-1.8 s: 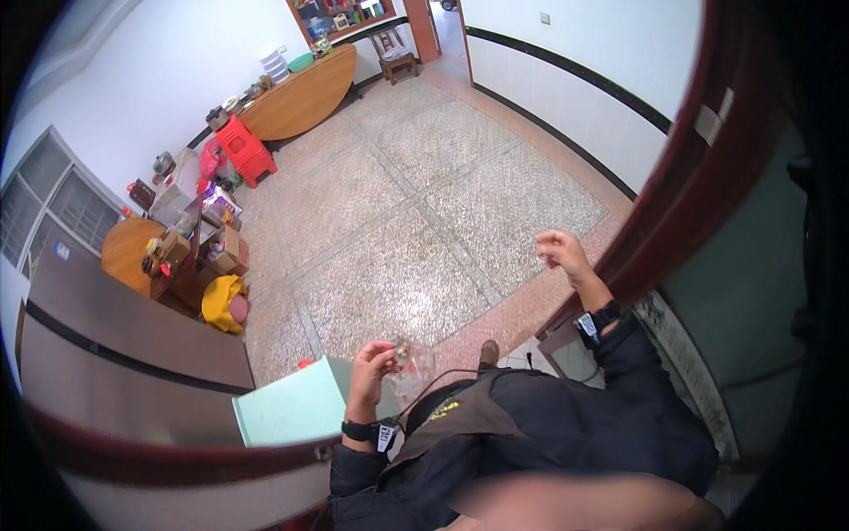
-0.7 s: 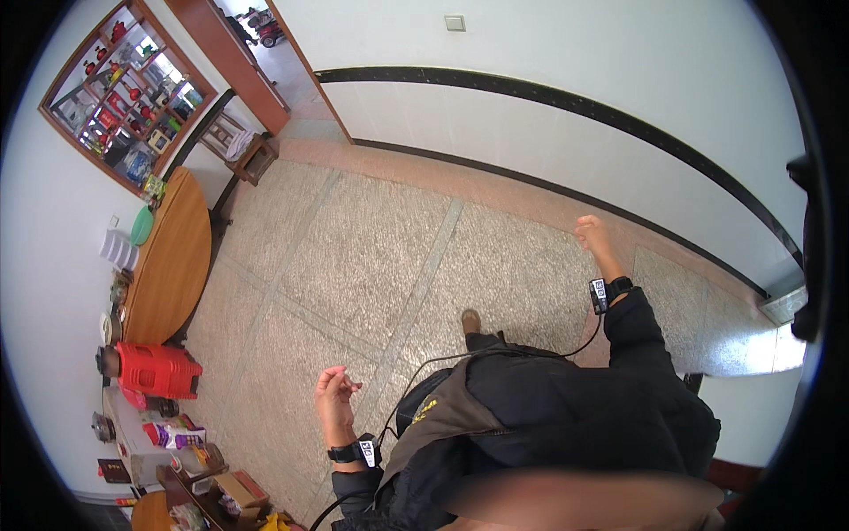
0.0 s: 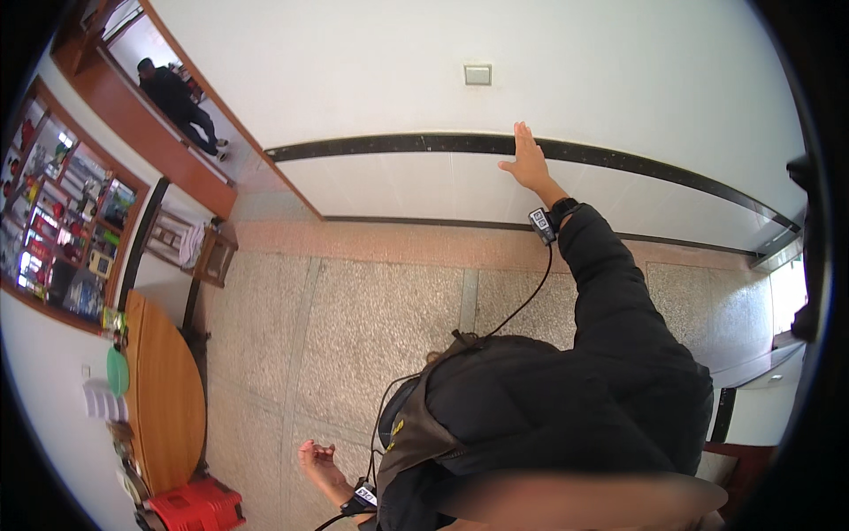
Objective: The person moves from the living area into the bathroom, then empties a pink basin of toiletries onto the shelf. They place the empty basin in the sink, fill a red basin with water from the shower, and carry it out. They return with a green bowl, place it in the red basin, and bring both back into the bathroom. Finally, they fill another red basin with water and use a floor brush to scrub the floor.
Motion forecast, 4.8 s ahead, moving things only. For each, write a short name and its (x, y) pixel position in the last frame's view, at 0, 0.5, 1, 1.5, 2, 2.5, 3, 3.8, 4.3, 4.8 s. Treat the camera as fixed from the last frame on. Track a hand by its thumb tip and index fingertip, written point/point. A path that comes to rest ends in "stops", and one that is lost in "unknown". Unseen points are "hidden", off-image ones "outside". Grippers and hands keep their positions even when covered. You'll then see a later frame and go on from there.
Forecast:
left hand: (306, 444)/(310, 443) (235, 306)/(237, 305) (214, 238)/(217, 238) (197, 189)/(200, 188) (212, 171)/(215, 171) (174, 220)/(178, 221) (176, 233)/(182, 234) (184, 139)/(186, 140) (217, 93)/(220, 94) (242, 82)/(243, 82)
right hand: (502, 164)/(518, 125) (471, 107)/(494, 81) (508, 102)/(532, 85) (525, 86)/(533, 85) (379, 134)/(386, 137) (236, 182)/(239, 183) (215, 157)/(217, 158) (257, 86)/(259, 87) (285, 68)/(287, 69) (288, 59)/(290, 59)

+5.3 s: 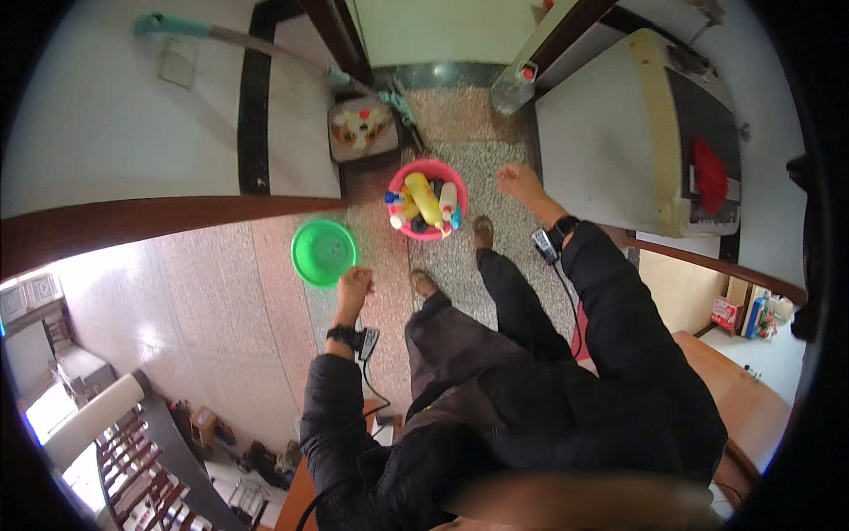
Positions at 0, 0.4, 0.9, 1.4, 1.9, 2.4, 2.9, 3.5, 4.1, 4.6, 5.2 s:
pink plastic basin: (427, 199) (427, 199) (427, 199) (422, 192) (433, 165) (476, 50) outside outside outside outside outside
white pump bottle with red collar: (447, 200) (447, 200) (447, 200) (446, 192) (467, 170) (533, 54) outside outside outside outside outside
large yellow pump bottle: (423, 198) (423, 198) (423, 198) (419, 193) (430, 163) (470, 38) outside outside outside outside outside
teal bottle: (456, 218) (456, 218) (456, 218) (458, 214) (479, 199) (561, 93) outside outside outside outside outside
dark blue pump bottle: (419, 224) (419, 224) (419, 224) (415, 222) (418, 206) (448, 99) outside outside outside outside outside
pale yellow bottle with white cap: (405, 214) (405, 214) (405, 214) (402, 213) (401, 187) (416, 62) outside outside outside outside outside
black pump bottle with label: (438, 189) (438, 189) (438, 189) (432, 181) (449, 157) (495, 42) outside outside outside outside outside
white bottle with blue flip cap: (395, 198) (395, 198) (395, 198) (389, 198) (385, 160) (391, 23) outside outside outside outside outside
small yellow bottle with blue cap: hidden hidden (403, 191) (400, 191) (405, 159) (428, 39) outside outside outside outside outside
left hand: (369, 274)/(370, 275) (379, 237)/(381, 237) (393, 222)/(383, 230) (390, 214)/(390, 215) (378, 188)/(380, 188) (385, 94)/(376, 75) outside outside outside outside outside
right hand: (500, 181)/(498, 179) (470, 152)/(468, 151) (450, 177)/(455, 162) (444, 168)/(449, 162) (472, 142)/(471, 136) (532, 29)/(524, 22) outside outside outside outside outside

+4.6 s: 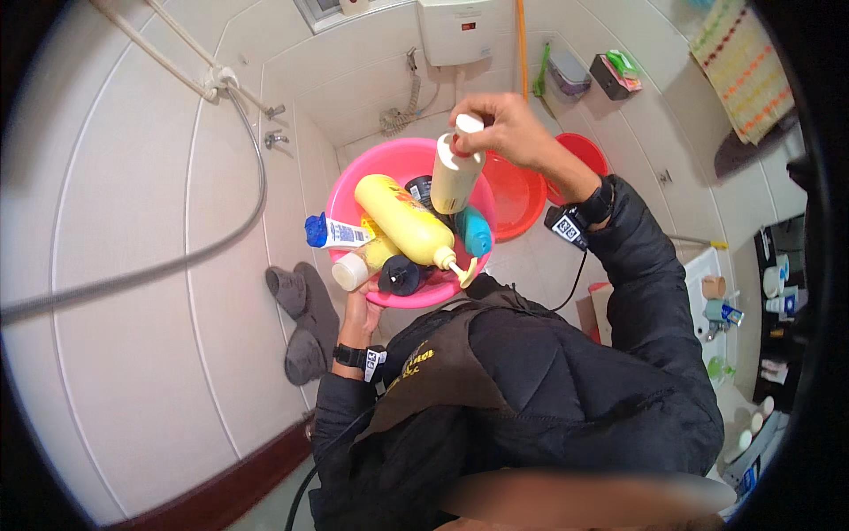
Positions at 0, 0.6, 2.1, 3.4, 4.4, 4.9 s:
pink plastic basin: (410, 223) (365, 129) (352, 56) (343, 47) (342, 49) (332, 43)
white pump bottle with red collar: (455, 170) (423, 12) outside stops
large yellow pump bottle: (402, 220) (362, 119) (353, 54) outside outside outside
teal bottle: (474, 231) (410, 111) (386, 33) (371, 21) (370, 17) outside
dark blue pump bottle: (401, 276) (368, 148) (352, 67) (342, 55) (343, 58) (336, 48)
pale yellow bottle with white cap: (366, 262) (334, 156) (323, 74) (318, 61) (317, 64) (310, 57)
black pump bottle with label: (423, 194) (378, 106) (363, 39) (356, 38) (355, 38) (344, 32)
white bottle with blue flip cap: (338, 234) (308, 148) (304, 69) (296, 59) (293, 63) (286, 57)
small yellow bottle with blue cap: (370, 228) (335, 130) (325, 58) (318, 46) (315, 49) (307, 45)
left hand: (371, 276)/(378, 263) (341, 173)/(340, 157) (324, 83)/(325, 78) (316, 71)/(318, 67) (314, 71)/(315, 71) (311, 65)/(312, 64)
right hand: (462, 143)/(458, 130) outside (368, 6)/(368, 4) outside outside (360, 10)/(363, 2)

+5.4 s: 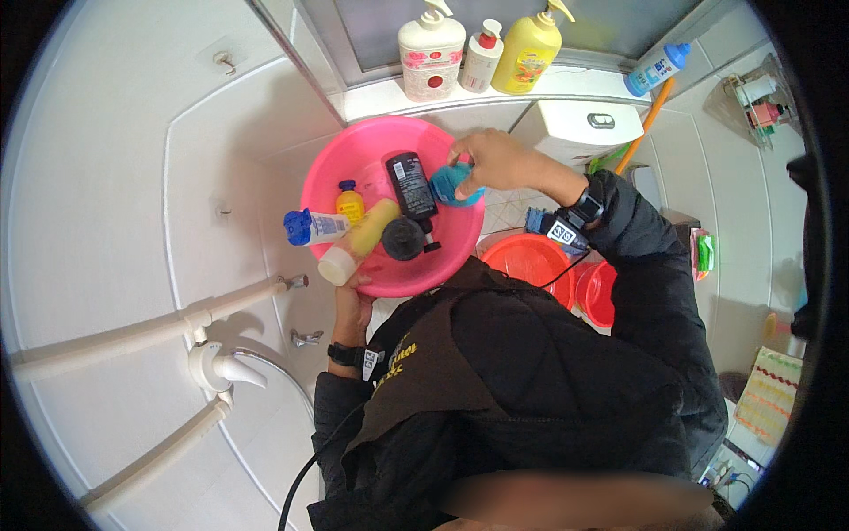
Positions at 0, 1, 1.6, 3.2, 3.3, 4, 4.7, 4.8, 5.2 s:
pink plastic basin: (393, 206) (407, 201) (402, 202) (365, 228) (364, 228) (358, 225) (362, 229) (368, 226) (381, 222)
teal bottle: (455, 185) (601, 79) (560, 55) (560, 37) stops
dark blue pump bottle: (403, 239) (408, 238) (405, 240) (356, 117) (354, 105) (354, 73) (331, 64) stops
pale yellow bottle with white cap: (359, 242) (372, 232) (369, 234) (333, 265) (333, 267) (330, 263) (329, 266) (310, 284) (340, 251)
black pump bottle with label: (411, 187) (432, 183) (427, 180) (373, 208) (372, 210) (363, 205) (386, 246) (372, 199) (405, 188)
white bottle with blue flip cap: (317, 227) (326, 216) (321, 222) (292, 252) (292, 254) (288, 247) (289, 241) stops
small yellow bottle with blue cap: (350, 204) (367, 194) (361, 196) (320, 230) (320, 231) (313, 226) (317, 223) (316, 216) (335, 203)
left hand: (368, 278)/(361, 249) (373, 273)/(369, 243) (372, 277)/(368, 249) (343, 299)/(340, 272) (343, 301)/(339, 274) (340, 300)/(335, 276) (337, 300)/(335, 277) (339, 301)/(336, 276) (336, 303)/(341, 281)
right hand: (462, 194)/(456, 162) (608, 82)/(616, 64) (562, 54)/(564, 28) (342, 99)/(352, 82) (337, 84)/(348, 69) (337, 41)/(348, 27) (325, 248)/(306, 227) (333, 280)/(302, 256) (358, 277)/(338, 232)

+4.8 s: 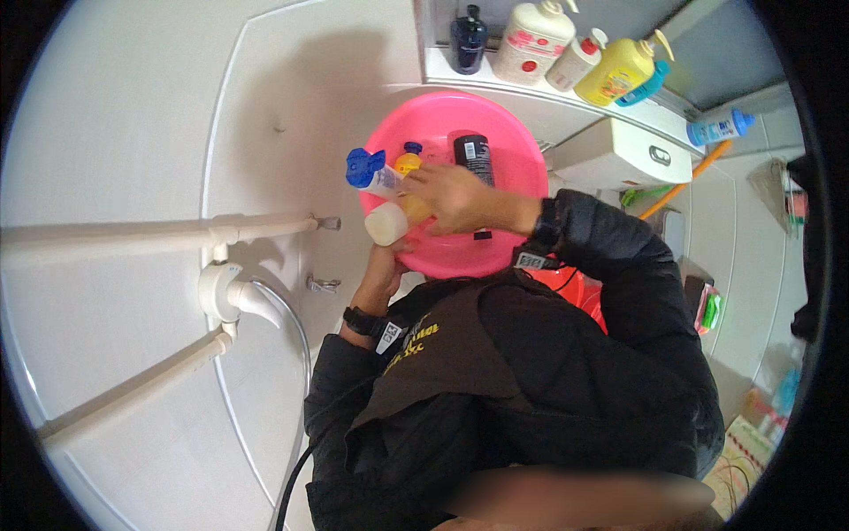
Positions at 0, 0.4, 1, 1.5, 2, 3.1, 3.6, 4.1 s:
pink plastic basin: (454, 185) (464, 185) (467, 173) (470, 170) (478, 171) (497, 175) (495, 172) (508, 167)
pale yellow bottle with white cap: (403, 215) (451, 191) (678, 122) (659, 102) (662, 93) stops
black pump bottle with label: (474, 161) (493, 161) (489, 166) (492, 162) (501, 160) (689, 140) (674, 110) (680, 106)
white bottle with blue flip cap: (375, 175) (385, 171) (403, 156) (408, 153) (415, 148) (453, 152) (454, 148) (466, 140)
small yellow bottle with blue cap: (409, 162) (429, 157) (438, 162) (445, 161) (452, 159) (486, 169) (484, 165) (500, 161)
left hand: (409, 243)/(408, 221) (405, 245)/(412, 227) (405, 232)/(409, 223) (411, 229)/(412, 209) (416, 226)/(421, 211) (430, 221)/(435, 208) (433, 223)/(436, 198) (440, 214)/(445, 205)
right hand: (423, 218)/(403, 189) (456, 218)/(452, 175) (670, 121)/(687, 118) (650, 103)/(668, 102) (541, 186)/(531, 176) (684, 147)/(704, 137) (667, 110)/(684, 107) (648, 134)/(652, 122)

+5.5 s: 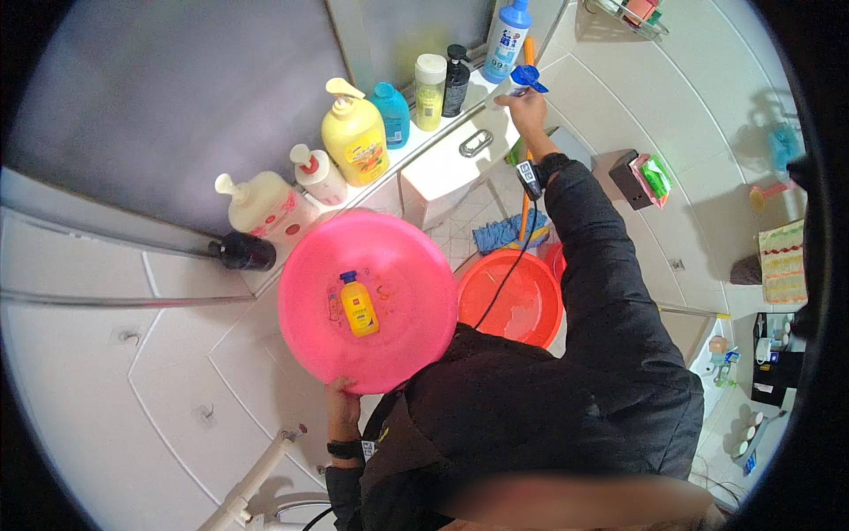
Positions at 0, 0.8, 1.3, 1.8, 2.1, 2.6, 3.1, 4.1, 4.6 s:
pink plastic basin: (367, 301) (364, 304) (374, 296) (391, 301) (384, 309) (351, 315) (350, 309) (361, 304) (432, 330)
white bottle with blue flip cap: (525, 85) (482, 64) stops
small yellow bottle with blue cap: (358, 305) (357, 300) (365, 298) (376, 311) (381, 290) (500, 97) (475, 88) (471, 80) (471, 80)
left hand: (348, 378)/(346, 364) (349, 382)/(341, 359) (358, 376)/(355, 362) (372, 374)/(372, 367) (362, 382)/(360, 366) (340, 391)/(339, 375) (343, 386)/(338, 367) (343, 380)/(340, 364) (384, 378)/(388, 359)
right hand: (499, 101)/(514, 91) (475, 87)/(488, 69) (433, 184)/(430, 182) (373, 319)/(382, 286) (382, 300)/(379, 263) (488, 108)/(508, 90) (467, 101)/(484, 83) (485, 143)/(483, 132) (490, 342)/(485, 338)

